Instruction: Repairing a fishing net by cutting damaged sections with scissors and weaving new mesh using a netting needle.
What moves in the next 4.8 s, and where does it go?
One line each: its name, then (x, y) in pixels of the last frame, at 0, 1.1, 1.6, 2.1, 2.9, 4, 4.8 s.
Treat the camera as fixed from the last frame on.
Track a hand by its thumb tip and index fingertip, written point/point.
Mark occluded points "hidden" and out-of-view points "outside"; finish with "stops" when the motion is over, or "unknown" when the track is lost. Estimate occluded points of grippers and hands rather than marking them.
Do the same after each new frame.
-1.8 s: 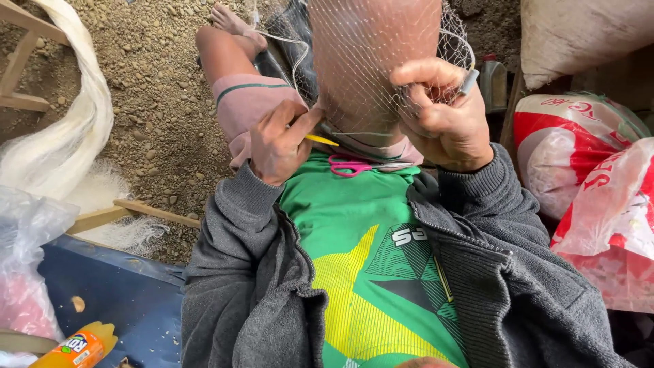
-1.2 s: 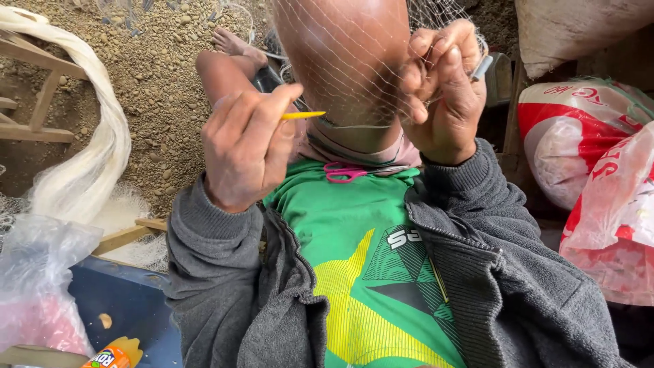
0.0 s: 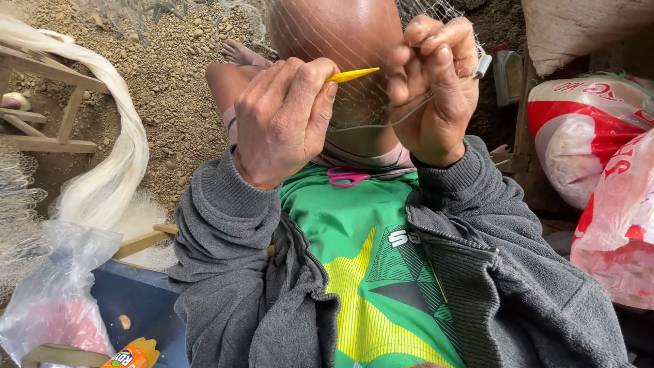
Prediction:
yellow netting needle: (329, 79) (302, 92) (298, 81) (311, 64) (379, 83) (308, 115) (307, 164)
white mesh fishing net: (358, 51) (358, 50) (356, 45) (362, 33) (343, 29) (346, 35) (346, 49)
left hand: (332, 77)/(332, 72) (317, 76)/(338, 70) (320, 66)/(337, 61) (361, 72)/(355, 57) (405, 116)/(426, 99) (346, 89)/(323, 51) (333, 138)/(337, 134)
right hand: (440, 49)/(432, 53) (416, 73)/(408, 78) (411, 75)/(402, 80) (405, 76)/(398, 79) (393, 83)/(395, 82) (403, 74)/(399, 75) (388, 79)/(384, 83)

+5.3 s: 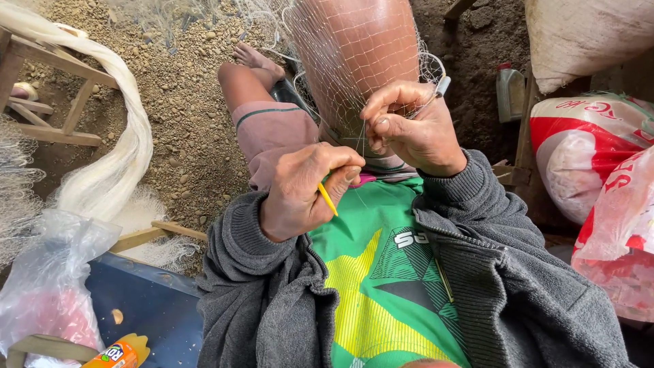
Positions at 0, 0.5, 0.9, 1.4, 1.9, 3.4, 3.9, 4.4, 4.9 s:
yellow netting needle: (321, 189) (325, 179) (327, 187) (316, 192) (327, 194) (327, 187) (320, 188) (305, 121) (331, 153)
white mesh fishing net: (363, 61) (364, 61) (364, 61) (367, 59) (369, 59) (368, 50) (369, 49) (355, 54) (355, 55)
left hand: (358, 165)/(363, 165) (354, 157)/(363, 153) (355, 162)/(365, 154) (343, 169)/(356, 148) (351, 178)/(364, 165) (331, 191)/(350, 183) (329, 188)/(342, 181) (356, 104)/(343, 99) (356, 111)/(360, 111)
right hand: (375, 123)/(369, 110) (383, 114)/(378, 109) (380, 106)/(375, 97) (393, 108)/(386, 103) (396, 108)/(394, 106) (393, 101)/(396, 100) (392, 102)/(394, 103) (376, 118)/(376, 114) (373, 115)/(375, 111)

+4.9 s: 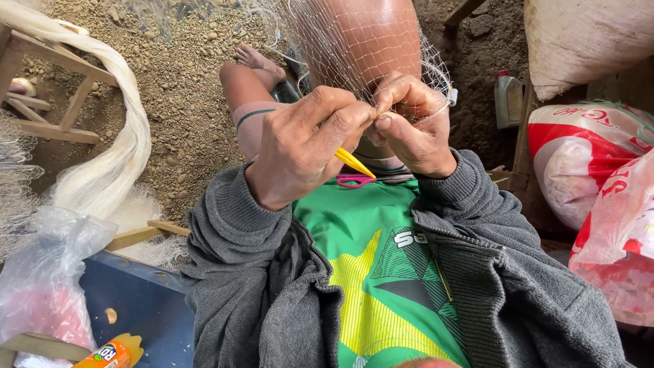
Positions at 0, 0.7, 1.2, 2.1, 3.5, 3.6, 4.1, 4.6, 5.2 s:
yellow netting needle: (337, 152) (331, 154) (329, 158) (320, 130) (341, 89) (346, 86) (384, 90) (303, 97) (334, 135)
white mesh fishing net: (363, 56) (366, 56) (366, 58) (366, 56) (366, 35) (367, 30) (376, 32) (367, 39) (363, 42)
left hand: (363, 112)/(367, 111) (345, 119)/(375, 113) (344, 125)/(375, 114) (346, 135)/(355, 99) (367, 89)/(376, 58) (380, 88)/(389, 51) (404, 95)/(418, 81) (326, 103)/(351, 90) (376, 153)/(380, 141)
right hand: (379, 116)/(380, 113) (383, 112)/(379, 112) (399, 117)/(382, 111) (390, 112)/(384, 112) (398, 93)/(392, 94) (399, 91)/(396, 91) (400, 104)/(387, 92) (385, 83)/(379, 90) (385, 86)/(379, 87)

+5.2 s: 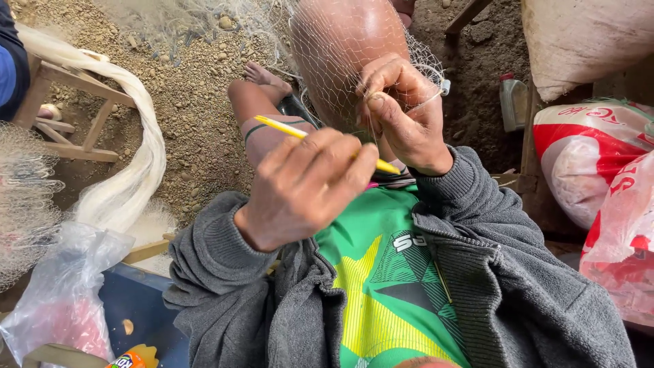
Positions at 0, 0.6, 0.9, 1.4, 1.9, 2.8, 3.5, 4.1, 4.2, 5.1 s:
yellow netting needle: (327, 144) (315, 225) (268, 209) (305, 205) (330, 226) (329, 218) (340, 218) (315, 189) (297, 166) (332, 121)
left hand: (368, 160)/(371, 148) (322, 240)/(328, 245) (278, 211)/(291, 197) (323, 193)/(330, 175) (343, 208)/(364, 199) (345, 197)/(363, 186) (357, 197)/(375, 186) (343, 192)/(344, 145) (308, 171)/(316, 120) (351, 129)/(360, 102)
right hand: (375, 96)/(371, 98) (368, 119)/(366, 120) (369, 120)/(367, 122) (370, 120)/(370, 122) (362, 128)/(364, 129) (369, 112)/(358, 119) (341, 136)/(335, 117) (350, 122)/(347, 117) (352, 121)/(351, 117) (343, 131)/(340, 123)

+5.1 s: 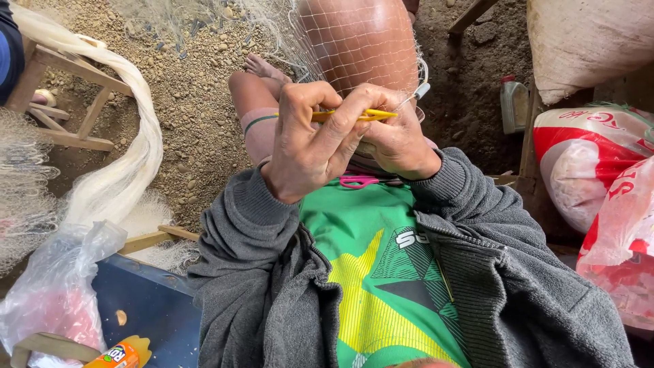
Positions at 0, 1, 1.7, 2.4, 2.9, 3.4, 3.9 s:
yellow netting needle: (337, 116) (263, 149) (306, 184) (290, 207) (339, 215) (355, 211) (310, 197)
white mesh fishing net: (353, 51) (347, 65) (348, 66) (347, 66) (348, 64) stops
left hand: (356, 124)/(366, 97) (308, 137)/(312, 131) (335, 213)/(339, 219) (307, 193)/(320, 176) (344, 199)/(360, 185) (357, 195)/(380, 180) (325, 176)/(337, 158)
right hand: (346, 126)/(344, 118) (345, 119)/(350, 119) (351, 128)/(351, 123) (348, 131)/(350, 125) (336, 145)/(337, 137) (339, 147)/(338, 143) (379, 108)/(359, 103)

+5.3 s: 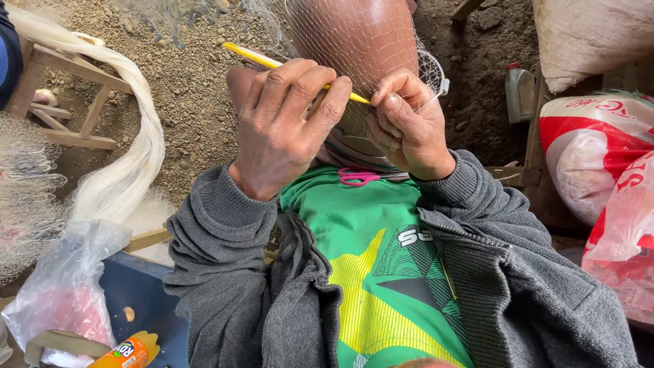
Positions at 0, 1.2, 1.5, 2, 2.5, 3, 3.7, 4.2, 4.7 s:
yellow netting needle: (296, 74) (264, 205) (196, 211) (248, 57) (315, 139) (137, 164) (276, 163) (267, 116) (251, 116)
white mesh fishing net: (358, 51) (350, 52) (348, 55) (351, 56) (351, 55) (351, 58) stops
left hand: (331, 87)/(346, 80) (248, 241)/(252, 223) (192, 229)/(159, 232) (315, 104)/(314, 96) (324, 142)/(334, 123) (153, 177)/(156, 155) (314, 160)/(323, 152) (313, 114)/(326, 118) (300, 111)/(311, 116)
right hand: (388, 98)/(379, 102) (374, 117)/(359, 101) (357, 121)/(357, 106) (361, 116)/(361, 113) (361, 118)/(362, 116) (358, 122)/(360, 119) (364, 124)/(345, 114) (347, 137)/(349, 125) (346, 137)/(348, 129)

